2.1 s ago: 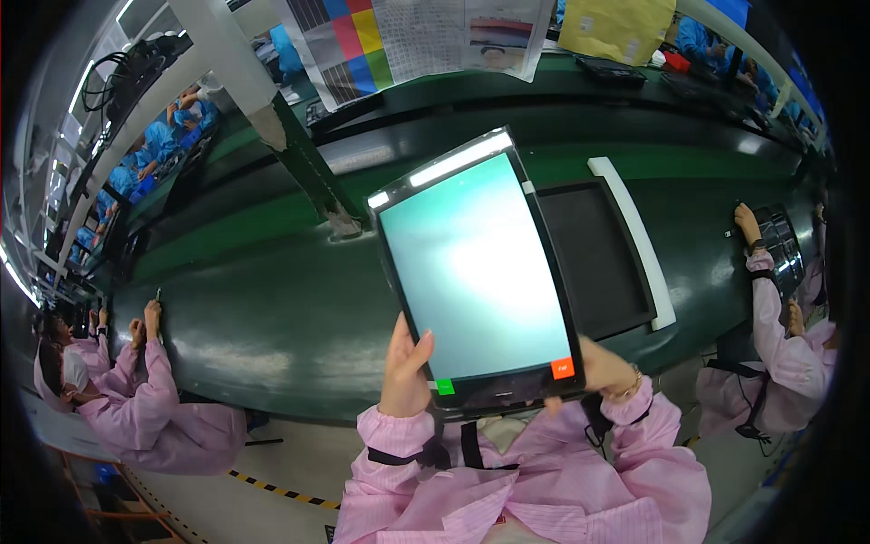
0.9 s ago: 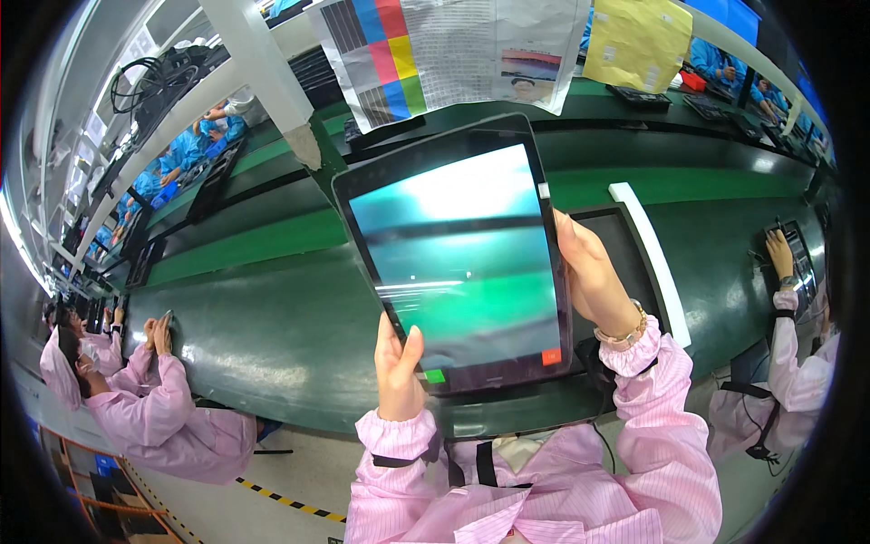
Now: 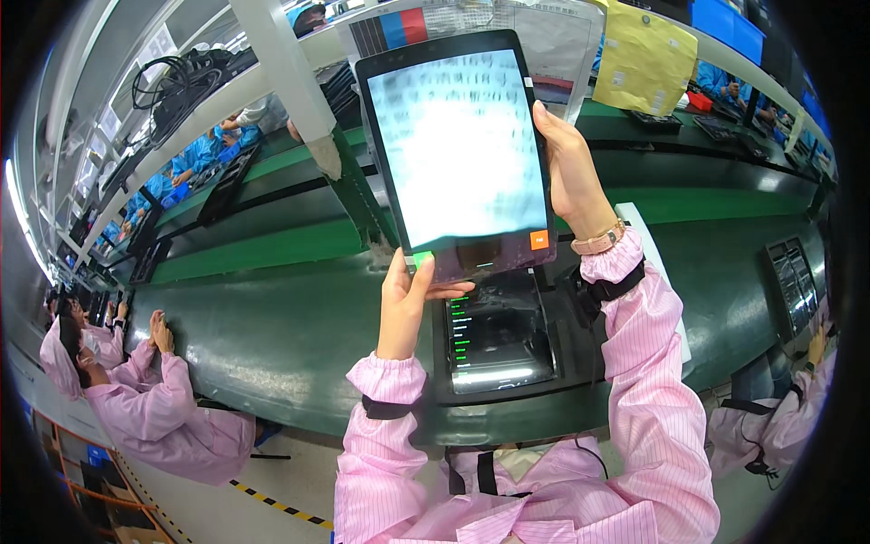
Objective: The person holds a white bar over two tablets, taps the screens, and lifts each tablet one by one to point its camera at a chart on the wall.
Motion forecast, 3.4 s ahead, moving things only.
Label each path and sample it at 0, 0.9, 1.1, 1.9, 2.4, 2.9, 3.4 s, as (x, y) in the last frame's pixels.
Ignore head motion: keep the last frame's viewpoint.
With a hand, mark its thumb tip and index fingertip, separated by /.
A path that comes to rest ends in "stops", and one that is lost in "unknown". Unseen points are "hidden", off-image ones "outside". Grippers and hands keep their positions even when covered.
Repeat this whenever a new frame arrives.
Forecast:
black tablet: (457, 154) (469, 204) (481, 251) (497, 231) (480, 236) (474, 233) (472, 234)
left hand: (426, 257)/(433, 246) (418, 262)/(422, 238) (410, 254)/(422, 237) (456, 363)/(410, 296) (446, 372)/(388, 310) stops
right hand: (538, 102)/(505, 105) (562, 155)/(527, 152) (577, 205)/(541, 198) (616, 199)/(577, 187) (605, 200)/(558, 190) stops

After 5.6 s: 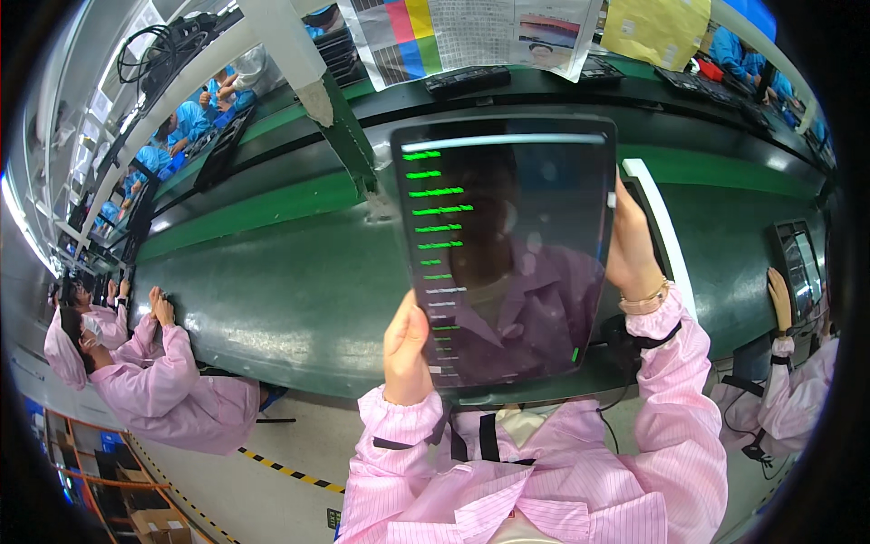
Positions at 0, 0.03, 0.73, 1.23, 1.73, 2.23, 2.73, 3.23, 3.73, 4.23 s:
black tablet: (503, 252) (515, 250) (645, 239) (659, 237) (600, 222) (548, 143) (524, 127) (515, 115) stops
black tablet: (515, 332) (515, 332) (515, 332) (515, 332) (489, 237) (460, 156) (440, 139) (429, 128) stops
black foam tray: (605, 326) (605, 326) (605, 326) (605, 326) (546, 231) (505, 151) (485, 135) (472, 121) stops
left hand: (412, 310)/(433, 273) (421, 310)/(443, 276) (558, 252)/(573, 243) (581, 241)/(594, 237) outside/(430, 511) (319, 457)/(332, 503) (255, 474)/(303, 501) (489, 222)/(515, 226) (499, 232)/(518, 242) (502, 237)/(515, 243)
right hand: (614, 170)/(568, 161) (623, 169)/(580, 160) (718, 268)/(697, 255) (627, 354)/(610, 371) (575, 318)/(547, 327) (536, 199)/(520, 203) (509, 173)/(498, 178) (555, 210)/(543, 205) (553, 228)/(541, 227) (550, 231)/(539, 229)

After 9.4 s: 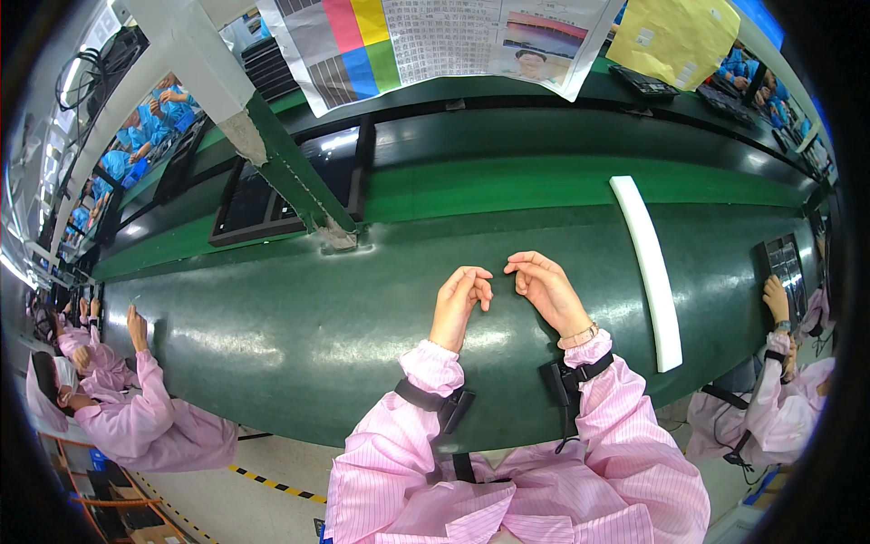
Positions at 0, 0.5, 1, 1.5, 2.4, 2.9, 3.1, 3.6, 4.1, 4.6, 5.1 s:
white foam bar: (652, 271) (652, 271) (652, 271) (652, 271) (655, 273) (623, 268) (571, 271) (404, 302) stops
black foam tray: (783, 276) (783, 276) (783, 276) (783, 276) (726, 273) (717, 282) (690, 296) (559, 326) (556, 304) stops
black tablet: hidden hidden hidden (729, 309) (715, 291) (709, 300) (682, 313) (517, 364) (527, 341) stops
black tablet: hidden hidden hidden (730, 244) (752, 257) (756, 274) (741, 306) (636, 360) (629, 350) stops
left hand: (472, 271)/(488, 276) (472, 271)/(488, 277) (472, 271)/(488, 276) (472, 270)/(488, 276) (652, 353)/(659, 340) (623, 378)/(631, 344) (562, 381)/(564, 357) (418, 407)/(415, 375) (438, 350)/(439, 318) (455, 423)/(429, 347) (443, 428)/(438, 368)

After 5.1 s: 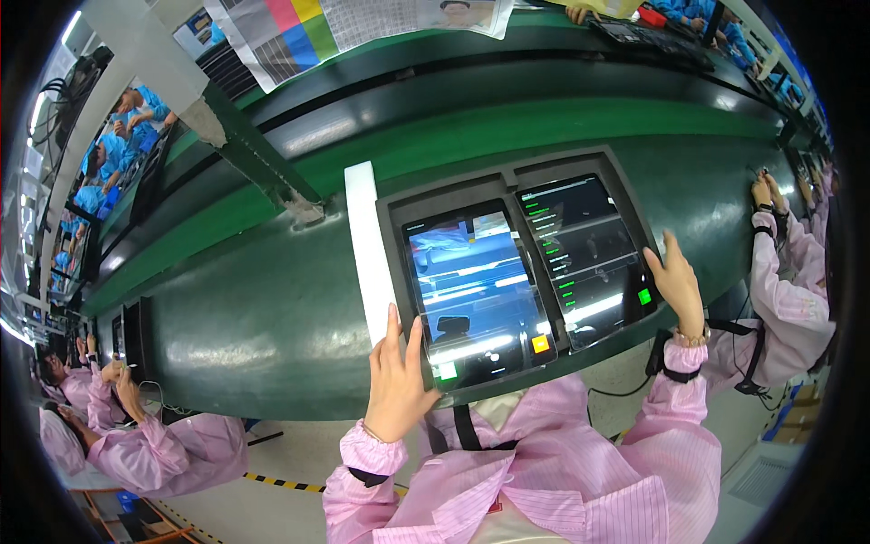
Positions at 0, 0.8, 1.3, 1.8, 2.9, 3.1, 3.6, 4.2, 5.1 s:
white foam bar: (370, 258) (372, 259) (462, 255) (535, 236) (636, 209) (635, 208) (512, 211) (356, 265) (316, 174)
left hand: (437, 385)/(419, 320) (407, 352)/(382, 300) (468, 348)/(436, 299) (430, 355)/(436, 332) (575, 344)/(578, 306) (573, 341)/(577, 302) (546, 332)/(508, 281) (370, 329)/(336, 300) (410, 262)/(395, 231)
right hand: (649, 254)/(664, 229) (644, 239)/(648, 224) (504, 378)/(485, 374) (571, 334)/(564, 348) (674, 287)/(668, 267) (675, 286)/(668, 267) (571, 325)/(571, 280) (588, 222)/(567, 187) (543, 267)/(538, 236)

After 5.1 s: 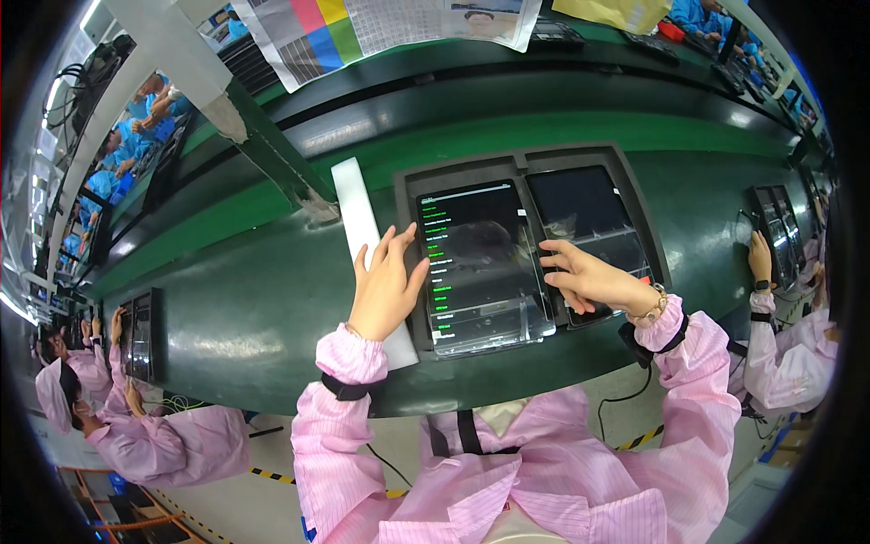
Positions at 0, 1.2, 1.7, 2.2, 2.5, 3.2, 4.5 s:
black tablet: (481, 265) (433, 282) (432, 280) (392, 173) (382, 92) (379, 93) (432, 154)
left hand: (421, 265)/(408, 235) (386, 330)/(371, 300) (385, 334)/(364, 302) (345, 264)/(327, 223) (366, 228)/(367, 201) (355, 210)/(360, 192) unknown
right hand: (552, 277)/(547, 246) (518, 190)/(498, 173) (519, 188)/(498, 184) (515, 103)/(470, 116) (488, 31)/(453, 40) (483, 26)/(446, 35) (602, 126)/(552, 106)

